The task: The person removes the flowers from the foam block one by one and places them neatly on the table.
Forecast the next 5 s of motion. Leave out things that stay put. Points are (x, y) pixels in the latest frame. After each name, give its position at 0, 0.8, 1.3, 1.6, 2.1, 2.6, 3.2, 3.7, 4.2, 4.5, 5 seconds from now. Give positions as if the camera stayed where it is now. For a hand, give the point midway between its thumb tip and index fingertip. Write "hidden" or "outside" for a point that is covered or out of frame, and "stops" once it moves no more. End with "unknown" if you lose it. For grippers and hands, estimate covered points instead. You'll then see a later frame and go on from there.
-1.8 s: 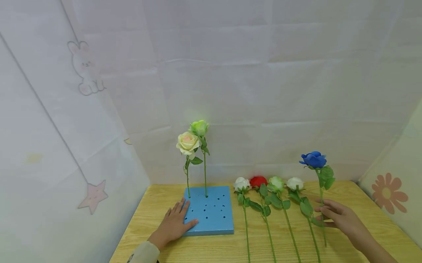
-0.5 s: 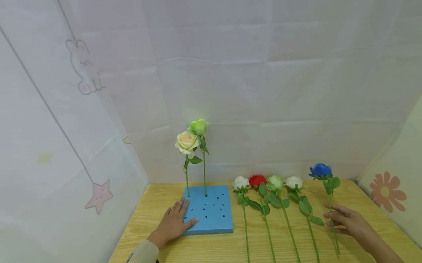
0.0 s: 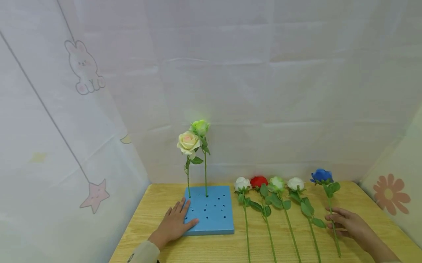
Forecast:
blue rose: (329, 196) (325, 200) (323, 200) (322, 199) stops
right hand: (324, 213) (323, 215) (322, 214) (321, 213) (315, 205) (292, 192) (269, 183) (257, 179) (247, 175) (240, 174) (232, 173)

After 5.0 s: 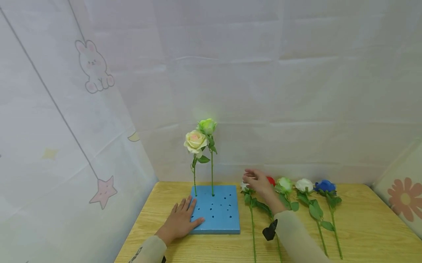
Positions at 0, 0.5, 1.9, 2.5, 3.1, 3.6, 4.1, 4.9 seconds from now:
light green rose: (212, 151) (212, 151) (212, 151) (212, 151) (212, 151) (212, 151) (215, 149) (223, 141)
right hand: (239, 173) (231, 172) (215, 172) (210, 171) (206, 173) (205, 174) (206, 172) (212, 166)

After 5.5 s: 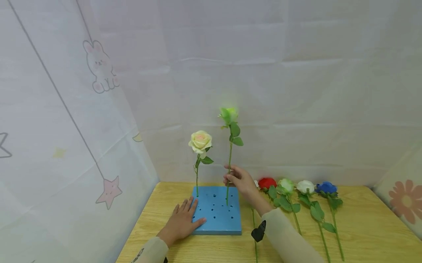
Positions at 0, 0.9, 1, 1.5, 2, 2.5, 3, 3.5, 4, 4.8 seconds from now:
light green rose: (231, 144) (250, 158) (252, 161) (268, 167) (288, 171) (304, 174) (314, 179) (329, 182) (346, 185) (356, 193)
right hand: (220, 171) (240, 187) (244, 189) (261, 197) (280, 201) (296, 203) (311, 211) (326, 216) (339, 219) (352, 223)

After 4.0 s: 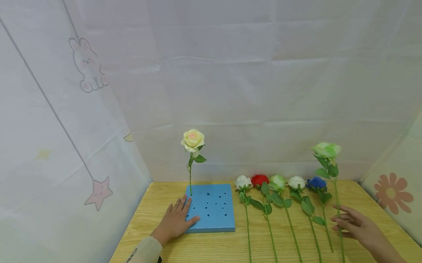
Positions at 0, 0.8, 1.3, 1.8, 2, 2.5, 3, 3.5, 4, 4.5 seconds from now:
light green rose: (334, 179) (343, 186) (346, 190) (346, 193) (347, 195) (346, 197) (343, 198) stops
right hand: (328, 212) (340, 216) (346, 220) (345, 222) (344, 223) (346, 224) (349, 223) (346, 224) (350, 218) (325, 206)

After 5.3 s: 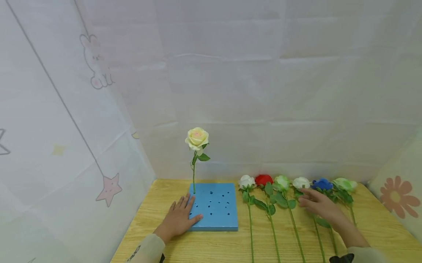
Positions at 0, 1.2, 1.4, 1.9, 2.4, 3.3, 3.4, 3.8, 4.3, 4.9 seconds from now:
right hand: (294, 194) (258, 185) (254, 184) (244, 182) (235, 180) (217, 177) (215, 176) (208, 175) (202, 174) (196, 174)

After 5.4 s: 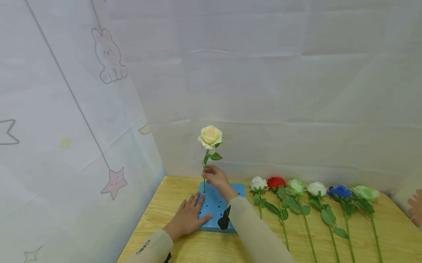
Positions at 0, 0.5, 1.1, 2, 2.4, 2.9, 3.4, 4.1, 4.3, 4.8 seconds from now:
cream-yellow rose: (206, 157) (201, 160) (201, 151) (215, 149) (225, 152) (247, 166) (277, 172) (314, 181) (325, 183) (342, 189)
right hand: (198, 169) (192, 172) (192, 166) (204, 170) (215, 173) (240, 186) (272, 194) (307, 203) (317, 205) (333, 211)

